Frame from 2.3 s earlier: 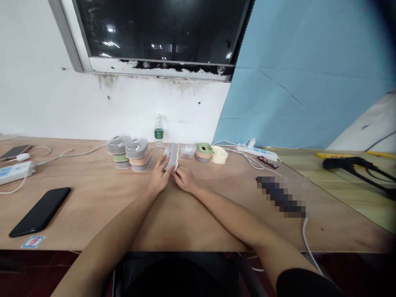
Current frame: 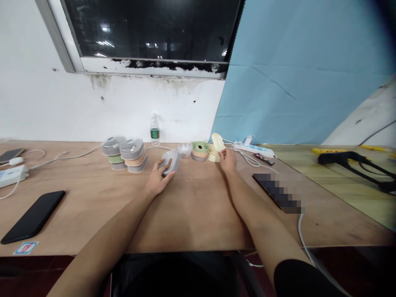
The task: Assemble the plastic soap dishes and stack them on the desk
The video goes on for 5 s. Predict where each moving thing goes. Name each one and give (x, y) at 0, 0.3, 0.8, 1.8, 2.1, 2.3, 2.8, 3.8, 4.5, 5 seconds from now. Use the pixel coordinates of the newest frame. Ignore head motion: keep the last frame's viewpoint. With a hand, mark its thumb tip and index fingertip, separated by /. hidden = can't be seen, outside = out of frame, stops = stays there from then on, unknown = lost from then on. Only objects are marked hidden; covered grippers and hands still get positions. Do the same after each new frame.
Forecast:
gray soap dish tray: (170, 161) (170, 161) (170, 160) (169, 162) (169, 161) (170, 162) (165, 158) (200, 142) stops
cream soap dish base: (218, 143) (220, 141) (228, 139) (216, 147) stops
clear soap dish lid: (132, 146) (132, 146) (132, 146) (132, 146) (132, 146) (132, 146) (132, 146) (134, 145) (150, 149) (173, 170)
gray soap dish tray: (132, 153) (132, 153) (132, 153) (132, 153) (132, 153) (132, 153) (132, 153) (136, 151) (152, 155) (174, 175)
left hand: (173, 172)/(171, 166) (173, 172)/(171, 166) (173, 172)/(171, 166) (173, 172)/(171, 165) (173, 173)/(172, 166) (173, 173)/(171, 166) (170, 169)/(169, 162) (144, 156)/(131, 143) (155, 162)/(147, 154) (173, 180)/(169, 167)
right hand: (221, 152)/(222, 152) (222, 149)/(226, 148) (228, 147)/(225, 149) (217, 149)/(221, 148) (217, 150)/(222, 150) (218, 149)/(222, 150) (174, 176)/(173, 161) (202, 148)/(199, 146) (181, 169)/(179, 161) (182, 173)/(183, 170)

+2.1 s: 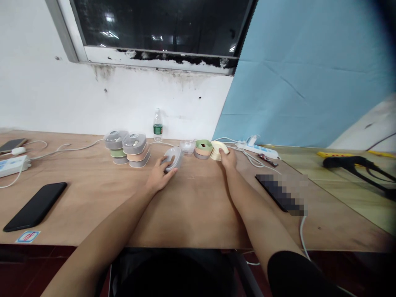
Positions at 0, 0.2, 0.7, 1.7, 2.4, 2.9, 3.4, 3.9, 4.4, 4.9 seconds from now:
gray soap dish tray: (173, 158) (173, 158) (168, 155) (204, 140) stops
clear soap dish lid: (134, 141) (134, 141) (134, 141) (136, 140) (153, 145) (175, 167) (178, 150) (186, 146) stops
gray soap dish tray: (135, 148) (135, 148) (135, 148) (138, 146) (155, 151) (176, 172) stops
left hand: (176, 170)/(174, 163) (176, 170)/(174, 163) (173, 166)/(171, 159) (147, 152)/(134, 138) (158, 159)/(150, 150) (175, 177)/(172, 164) (173, 169)/(168, 153) (175, 174)/(171, 165) (177, 181)/(173, 167) (177, 182)/(173, 166)
right hand: (220, 149)/(226, 149) (222, 148)/(225, 150) (176, 174)/(176, 158) (206, 146)/(202, 144) (184, 167)/(182, 158) (184, 171)/(185, 167) (186, 149)/(185, 141) (195, 146)/(190, 142) (193, 148)/(191, 145) (179, 170)/(180, 163)

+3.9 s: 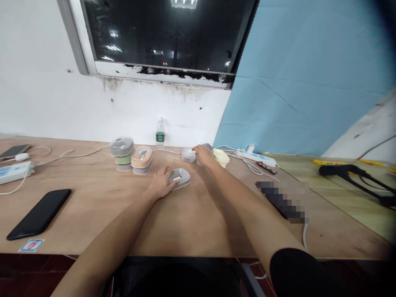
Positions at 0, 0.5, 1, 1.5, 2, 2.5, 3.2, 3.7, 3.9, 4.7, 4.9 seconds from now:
gray soap dish tray: (179, 177) (179, 177) (179, 178) (180, 174) (179, 170) (193, 160) (203, 146) stops
cream soap dish base: hidden hidden hidden hidden (183, 182) (183, 188) (183, 188) (185, 190) (183, 180) (180, 172) (207, 151)
left hand: (178, 180)/(174, 171) (180, 188)/(176, 174) (180, 189)/(176, 172) (182, 184)/(176, 167) (179, 178)/(168, 160) (182, 181)/(173, 159) (183, 192)/(181, 175) (184, 206)/(185, 180) (185, 195)/(181, 171) (163, 164)/(175, 168) (163, 165)/(159, 159)
right hand: (197, 153)/(192, 150) (195, 155)/(193, 152) (182, 177)/(183, 169) (188, 169)/(186, 165) (189, 167)/(187, 162) (200, 157)/(199, 149) (204, 149)/(202, 150) (197, 170)/(193, 170) (197, 174)/(192, 167) (192, 175)/(191, 172) (214, 156)/(217, 156)

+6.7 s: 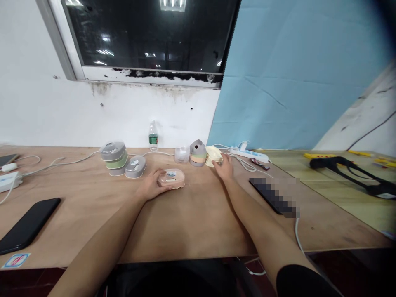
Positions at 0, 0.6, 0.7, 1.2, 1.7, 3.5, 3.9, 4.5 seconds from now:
clear soap dish lid: (171, 176) (170, 177) (170, 175) (163, 173) (180, 154) stops
pink soap dish tray: (172, 180) (171, 185) (171, 186) (168, 186) (171, 185) (167, 172) (171, 175) (170, 178)
cream soap dish base: hidden hidden hidden hidden hidden (218, 152) (247, 151) (214, 151)
left hand: (171, 187)/(167, 173) (170, 184)/(167, 170) (169, 180)/(164, 167) (153, 164)/(155, 165) (171, 182)/(169, 175) (165, 174)/(162, 170) (170, 181)/(166, 173) (171, 183)/(167, 175)
right hand: (214, 160)/(221, 154) (181, 184)/(178, 171) (181, 181)/(179, 169) (177, 181)/(172, 168) (180, 147)/(183, 148) (221, 161)/(225, 157) (238, 158)/(240, 155) (221, 156)/(217, 156)

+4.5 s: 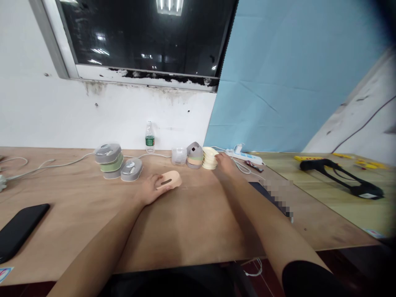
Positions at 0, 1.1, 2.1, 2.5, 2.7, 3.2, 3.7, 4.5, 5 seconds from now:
pink soap dish tray: (168, 181) (188, 175) (195, 173) stops
clear soap dish lid: (131, 167) (131, 167) (151, 169) (160, 173) (167, 175) (162, 172) (178, 144) (179, 153) (178, 151)
gray soap dish tray: (131, 172) (131, 172) (151, 174) (160, 177) (162, 181) (158, 182) (160, 178) (161, 173) (164, 171)
left hand: (168, 185)/(164, 177) (158, 178)/(151, 167) (155, 178)/(145, 167) (164, 183)/(158, 168) (168, 188)/(166, 171) (145, 169)/(156, 171) (162, 178)/(155, 170) (164, 182)/(156, 169) (163, 177)/(162, 172)
right hand: (217, 158)/(214, 157) (200, 169)/(200, 166) (200, 170)/(203, 173) (188, 178)/(185, 175) (183, 181)/(182, 170) (180, 181)/(174, 171) (179, 148)/(177, 147) (180, 150)/(178, 147) (175, 169)/(174, 163)

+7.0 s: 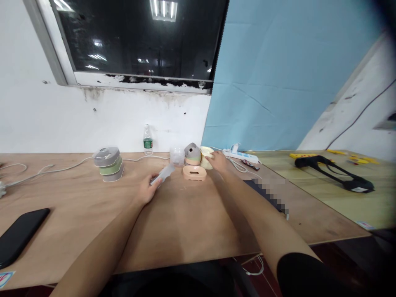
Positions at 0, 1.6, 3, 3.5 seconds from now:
gray soap dish tray: (163, 174) hidden (194, 168) (194, 168)

